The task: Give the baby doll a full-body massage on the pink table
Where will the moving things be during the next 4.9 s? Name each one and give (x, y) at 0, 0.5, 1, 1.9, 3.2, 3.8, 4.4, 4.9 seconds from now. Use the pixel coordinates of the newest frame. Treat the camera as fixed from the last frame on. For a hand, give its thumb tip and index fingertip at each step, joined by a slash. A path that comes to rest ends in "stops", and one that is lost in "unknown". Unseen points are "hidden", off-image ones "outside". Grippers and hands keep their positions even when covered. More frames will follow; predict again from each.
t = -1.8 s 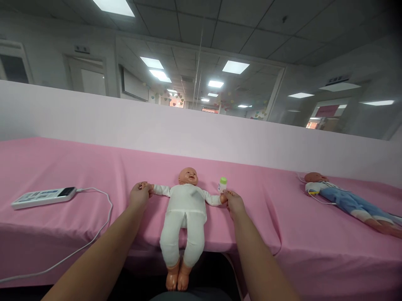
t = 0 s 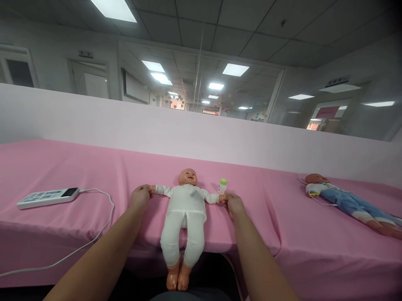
left hand: (151, 185)/(150, 188) (152, 184)/(151, 188) (153, 186)/(151, 188) (152, 186)/(151, 188) (150, 185)/(150, 187) (159, 183)/(156, 186) (158, 184)/(157, 186) (177, 189)/(178, 187)
right hand: (223, 192)/(223, 194) (219, 194)/(222, 194) (220, 194)/(221, 193) (217, 196)/(219, 194) (219, 192)/(220, 195) (214, 196)/(216, 192) unknown

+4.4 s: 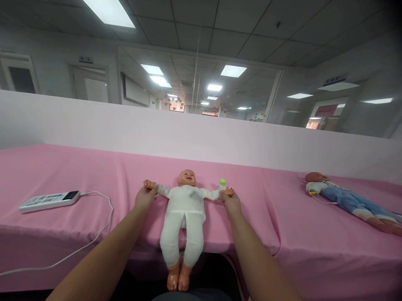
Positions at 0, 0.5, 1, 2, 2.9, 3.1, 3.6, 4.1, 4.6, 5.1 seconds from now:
left hand: (158, 185)/(156, 187) (176, 190)/(177, 188) (179, 193)/(180, 191) (178, 200)/(180, 193) (161, 187)/(160, 186) (169, 190)/(169, 185) (176, 197)/(180, 188) (162, 185)/(162, 188) (173, 191)/(173, 187) (177, 196)/(178, 188)

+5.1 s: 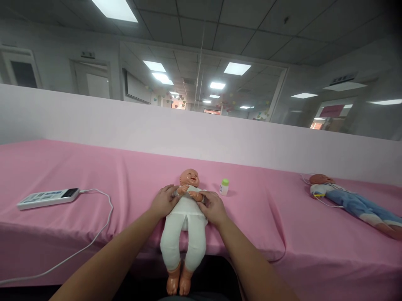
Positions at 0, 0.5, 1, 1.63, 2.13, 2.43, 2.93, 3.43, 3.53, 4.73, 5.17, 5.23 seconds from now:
left hand: (178, 196)/(179, 187) (164, 183)/(164, 187) (177, 194)/(177, 188) (168, 185)/(167, 189) (168, 185)/(167, 189) (178, 193)/(177, 187) (177, 194)/(179, 187) (163, 183)/(164, 187) (163, 183)/(164, 186) (177, 192)/(176, 190) (166, 184)/(167, 191) (167, 184)/(167, 191)
right hand: (199, 203)/(198, 193) (221, 190)/(221, 191) (201, 202)/(199, 192) (216, 189)/(217, 188) (215, 189)/(217, 188) (200, 200)/(199, 190) (200, 201)/(198, 191) (220, 191)/(221, 192) (220, 191)/(222, 191) (203, 199)/(202, 192) (217, 191)/(218, 194) (219, 191)/(219, 194)

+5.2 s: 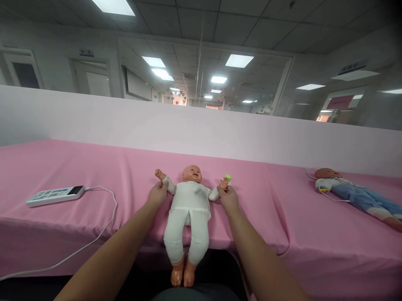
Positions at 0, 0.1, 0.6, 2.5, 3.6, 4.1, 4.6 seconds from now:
left hand: (168, 181)/(169, 187) (169, 181)/(169, 187) (173, 184)/(172, 188) (156, 192)/(157, 183) unknown

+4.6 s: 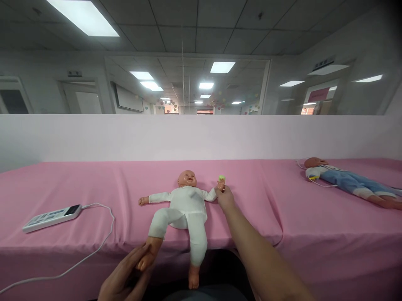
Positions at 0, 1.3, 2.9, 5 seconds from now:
right hand: (216, 188)/(218, 186) (217, 188)/(219, 188) (208, 188)/(213, 180) (200, 196)/(197, 189)

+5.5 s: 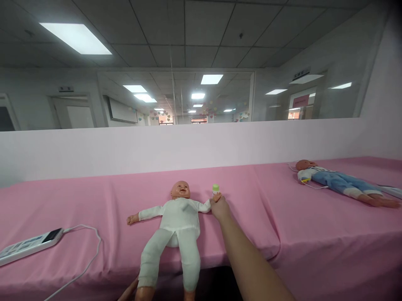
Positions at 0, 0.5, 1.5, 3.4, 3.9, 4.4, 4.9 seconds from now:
right hand: (212, 199)/(217, 198) (194, 208)/(193, 196) (212, 199)/(216, 197) (196, 209)/(197, 202) (194, 213)/(189, 204) (212, 201)/(216, 197) (216, 205)/(223, 199)

